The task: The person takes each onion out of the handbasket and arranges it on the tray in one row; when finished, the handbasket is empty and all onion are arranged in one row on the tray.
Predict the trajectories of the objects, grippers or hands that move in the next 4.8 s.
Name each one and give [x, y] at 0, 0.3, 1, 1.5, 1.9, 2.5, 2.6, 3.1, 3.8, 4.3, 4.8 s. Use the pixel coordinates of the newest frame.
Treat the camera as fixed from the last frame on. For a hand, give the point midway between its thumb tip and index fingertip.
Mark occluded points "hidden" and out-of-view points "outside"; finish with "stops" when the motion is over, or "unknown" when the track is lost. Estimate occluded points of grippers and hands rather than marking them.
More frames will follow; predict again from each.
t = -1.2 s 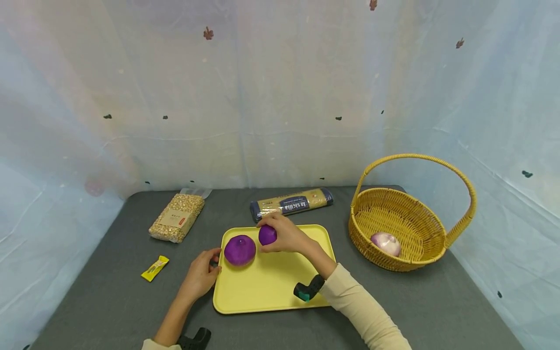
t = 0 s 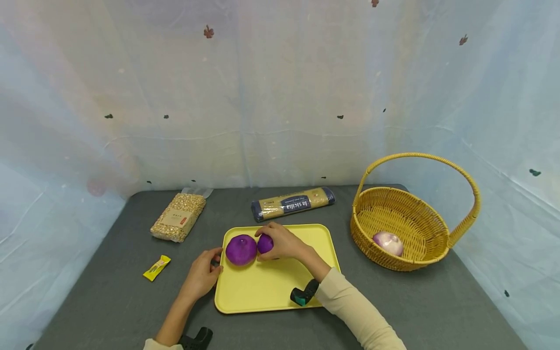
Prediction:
right hand: [253, 249] [253, 250] [255, 250] [256, 251] [255, 246] [258, 240] [259, 239] [265, 232] [281, 222] [301, 215] [317, 211]

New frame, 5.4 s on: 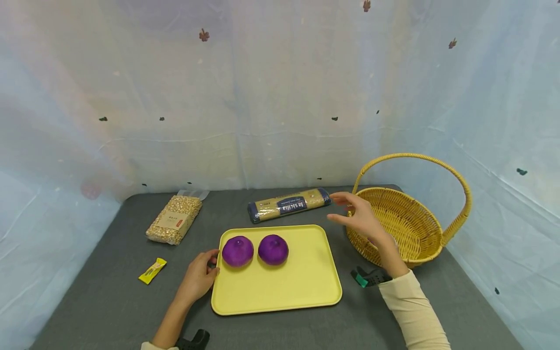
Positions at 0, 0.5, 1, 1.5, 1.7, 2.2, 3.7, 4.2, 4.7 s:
right hand: [327, 208] [337, 205] [349, 202] [357, 200] [360, 200] [365, 201] [371, 223] [370, 227] [369, 228]

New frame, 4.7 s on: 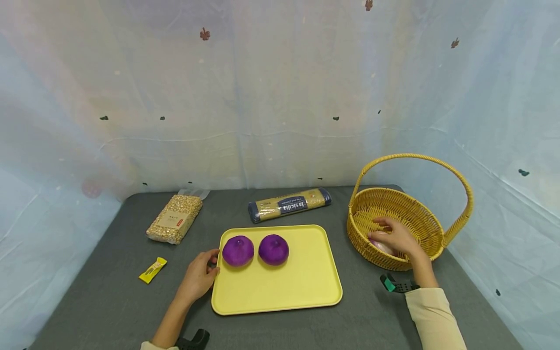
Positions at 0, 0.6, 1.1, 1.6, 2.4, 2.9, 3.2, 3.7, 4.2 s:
pale pink-white onion: [383, 244] [383, 244] [383, 243] [383, 242] [383, 234] [377, 224] [369, 219] [357, 214] [342, 213]
right hand: [370, 229] [367, 230] [367, 232] [367, 234] [370, 223] [363, 213] [355, 209] [341, 204] [326, 204]

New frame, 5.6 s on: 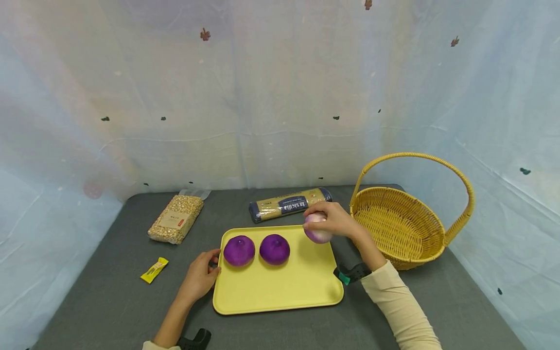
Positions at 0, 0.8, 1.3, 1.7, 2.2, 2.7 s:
pale pink-white onion: [318, 228] [315, 240] [313, 245] [312, 245] [312, 244] hidden
right hand: [301, 222] [297, 234] stops

